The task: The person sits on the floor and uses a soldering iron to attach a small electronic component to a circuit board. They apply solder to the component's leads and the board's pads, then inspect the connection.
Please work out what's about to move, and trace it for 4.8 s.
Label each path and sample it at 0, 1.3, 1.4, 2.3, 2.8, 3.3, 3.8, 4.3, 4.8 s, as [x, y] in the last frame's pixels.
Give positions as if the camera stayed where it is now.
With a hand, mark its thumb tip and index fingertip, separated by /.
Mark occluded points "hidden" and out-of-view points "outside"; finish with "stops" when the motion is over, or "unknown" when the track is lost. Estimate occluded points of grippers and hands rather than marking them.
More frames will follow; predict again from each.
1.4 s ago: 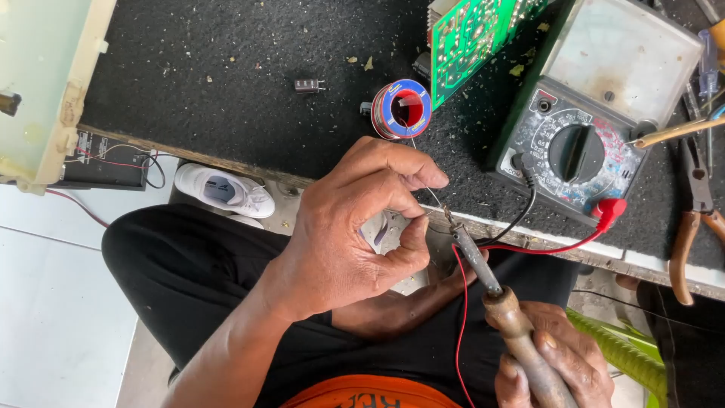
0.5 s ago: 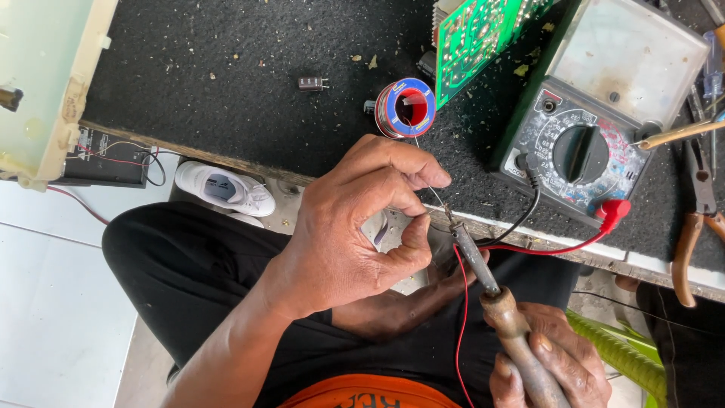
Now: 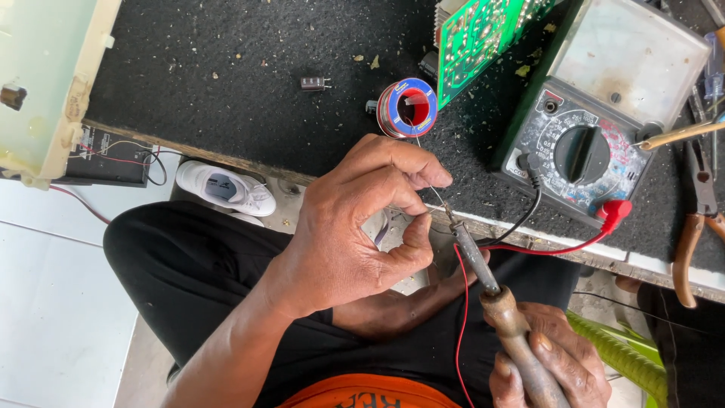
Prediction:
wooden-handled soldering iron: [501, 308] [496, 308] [496, 308] [495, 308] [494, 309] [496, 310] [524, 314] [544, 317] [604, 326]
tiny component with thin wire leads: [434, 207] [432, 207] [432, 206] [431, 207] [431, 207] [433, 207] [439, 209] [411, 187] [457, 243]
left hand: [420, 214]/[412, 221] [418, 211]/[412, 218] [418, 210]/[412, 216] [418, 211]/[409, 215] [418, 211]/[409, 215] [420, 214]/[411, 218] [426, 216]/[421, 223] [399, 195]/[391, 202] [444, 250]/[439, 254]
right hand: [508, 366]/[546, 335] [496, 367]/[540, 336] [496, 364]/[540, 333] [494, 366]/[535, 337] [492, 363]/[531, 333] [494, 368]/[533, 337] [550, 347]/[522, 319] [574, 345]/[533, 322] [633, 390]/[566, 301]

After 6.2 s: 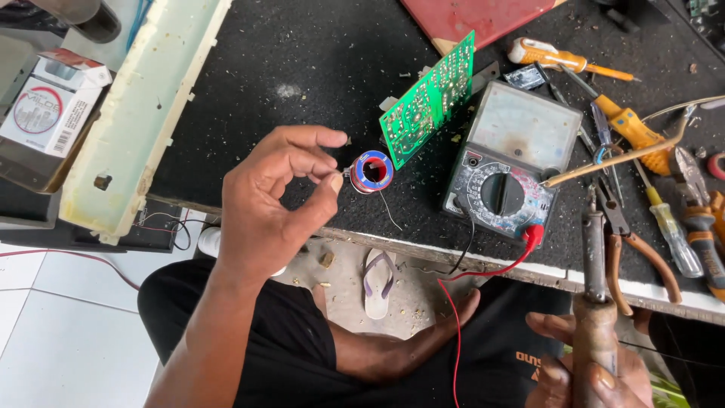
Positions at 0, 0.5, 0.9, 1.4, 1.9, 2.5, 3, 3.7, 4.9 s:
wooden-handled soldering iron: [596, 317] [569, 307] [594, 305] [604, 292] [621, 252] [578, 123] [576, 134] [575, 128] [658, 75]
green and yellow circuit board: [429, 100] [429, 100] [439, 105] [431, 101] [459, 108] [493, 117] [468, 132] [465, 134] [489, 160]
tiny component with thin wire leads: [344, 171] hidden hidden hidden hidden hidden hidden hidden [485, 275]
left hand: [337, 179]/[334, 179] [401, 140]/[399, 137] [422, 141]/[423, 141] [414, 108]/[412, 114] [442, 139]/[447, 136] [479, 169]/[478, 164] [438, 92]/[432, 101] [451, 86]/[454, 76] [468, 294]/[461, 295]
right hand: [595, 360]/[582, 295] [564, 350]/[544, 300] [569, 353]/[601, 349] [567, 337]/[606, 336] [586, 324]/[614, 300] [476, 180]/[555, 142] [496, 176]/[568, 150] [504, 177]/[566, 144] [593, 137]/[673, 91]

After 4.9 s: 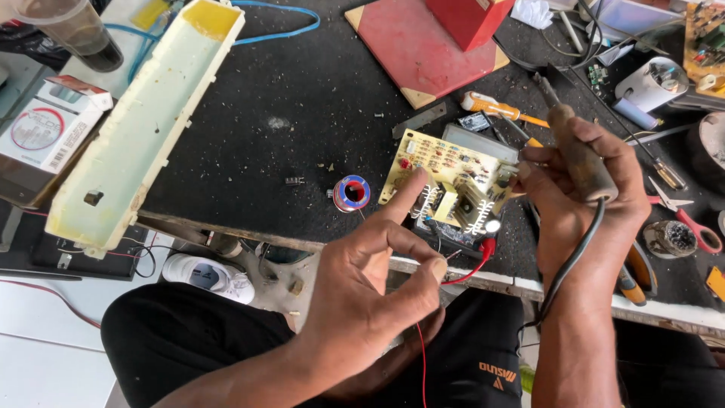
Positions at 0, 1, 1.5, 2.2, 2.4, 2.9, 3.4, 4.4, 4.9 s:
wooden-handled soldering iron: [564, 122] [544, 132] [493, 145] [531, 154] [533, 154] [532, 155] [561, 169] [536, 159] [583, 204]
green and yellow circuit board: [451, 184] [454, 195] [448, 194] [463, 183] [464, 184] [463, 184] [463, 184] [472, 192] [471, 194]
blue and red spool of solder wire: [352, 194] [352, 194] [352, 194] [352, 194] [352, 194] [352, 194] [356, 192] [381, 216] hidden
tiny component with thin wire leads: [451, 256] [447, 278] [362, 256] [310, 200] stops
left hand: [439, 272]/[434, 272] [438, 288]/[437, 288] [360, 261]/[353, 263] [301, 201]/[298, 207] [302, 204]/[305, 202] [291, 204]/[299, 206] [348, 227]/[360, 216] [415, 207]/[418, 203] [417, 207]/[422, 204]
right hand: [526, 165]/[574, 134] [499, 195]/[543, 157] [446, 204]/[482, 180] [489, 215]/[525, 187] [490, 215]/[525, 190] [499, 217]/[530, 191] [520, 222]/[555, 209] [503, 209]/[536, 201] [552, 252]/[576, 245]

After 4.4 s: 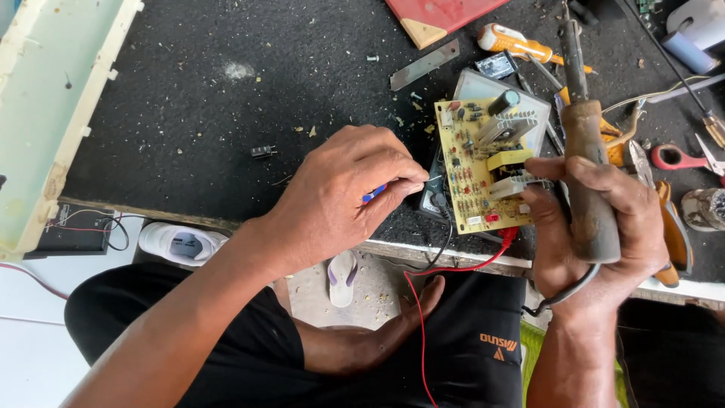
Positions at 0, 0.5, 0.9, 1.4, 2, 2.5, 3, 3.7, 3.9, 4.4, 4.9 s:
wooden-handled soldering iron: [582, 120] [650, 185] [649, 273] [594, 343] [546, 329] [541, 323] [538, 318] [538, 317] [537, 317] [548, 321] [538, 316]
left hand: [418, 187]/[423, 182] [421, 186]/[428, 185] [421, 177]/[425, 181] [444, 208]/[457, 203] [475, 240]/[481, 237] [475, 240]/[480, 231] [470, 235]/[475, 234] [470, 234]/[478, 230] [474, 235]/[479, 232] [476, 234]/[483, 228] [477, 236]/[488, 229]
right hand: [529, 185]/[578, 177] [596, 247]/[635, 242] [680, 323]/[596, 276] [628, 407]/[644, 354] [576, 386]/[584, 339] [572, 382]/[582, 336] [565, 374]/[576, 329] [568, 372]/[576, 328] [566, 374]/[575, 330] [574, 375]/[587, 326] [567, 372]/[575, 328]

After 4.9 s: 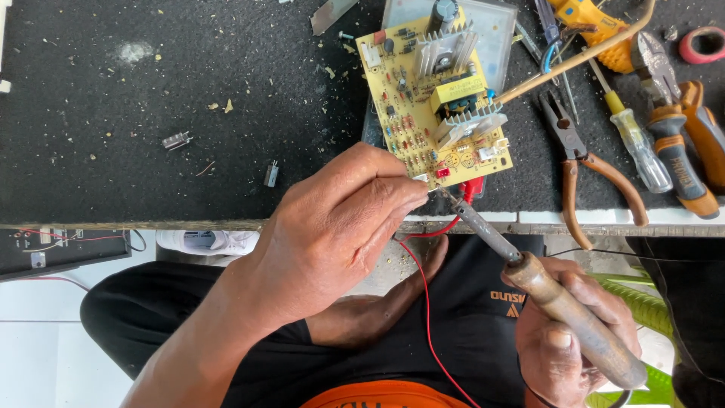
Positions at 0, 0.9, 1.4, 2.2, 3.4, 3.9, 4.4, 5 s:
wooden-handled soldering iron: [529, 275] [528, 276] [574, 289] [581, 294] [576, 304] [681, 300] [405, 304] [250, 309]
blue and red spool of solder wire: hidden hidden [279, 189] [251, 99] [242, 89] stops
left hand: [413, 200]/[425, 190] [420, 199]/[428, 191] [350, 137]/[348, 146] [300, 104]/[296, 75] [185, 177]/[182, 182] [274, 310]/[284, 319] outside [288, 396]/[311, 375]
right hand: [561, 340]/[575, 285] [561, 339]/[574, 282] [605, 362]/[631, 305] [608, 352]/[585, 285] [573, 307]/[566, 286] [671, 380]/outside [440, 368]/[436, 355] [555, 205]/[605, 165]

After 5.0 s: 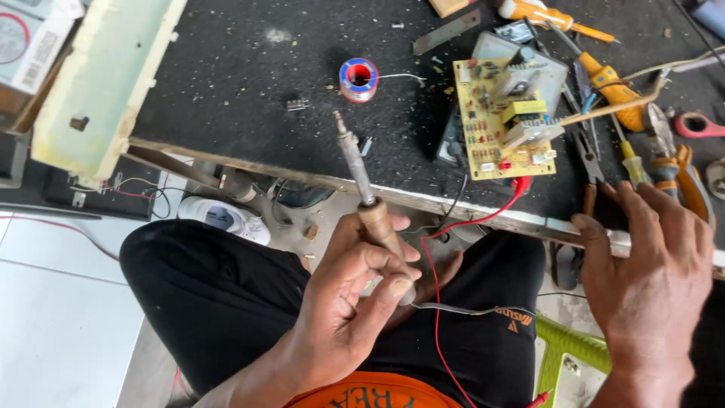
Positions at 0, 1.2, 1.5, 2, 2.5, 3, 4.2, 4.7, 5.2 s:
wooden-handled soldering iron: [375, 218] [394, 225] [400, 230] [404, 230] [404, 232] [404, 237] [403, 236] [403, 239] [404, 242]
brown-handled long-nose pliers: [594, 172] [475, 326] [475, 325] [465, 327] [462, 328] [458, 330] stops
tiny component with thin wire leads: hidden [428, 294] [426, 293] [421, 290] [419, 290] [418, 295] [415, 298] stops
left hand: [398, 282]/[409, 277] [423, 288]/[415, 286] [426, 288]/[411, 292] [420, 283]/[407, 294] [419, 285]/[403, 296] [421, 294]/[407, 305] [414, 296]/[403, 301] [406, 298]/[403, 303] [407, 300]/[401, 308]
right hand: [581, 213]/[623, 187] [469, 352]/[453, 347] [471, 352]/[457, 338] [462, 352]/[448, 335] [456, 349]/[447, 343] [454, 352]/[440, 342] [449, 348]/[440, 348] stops

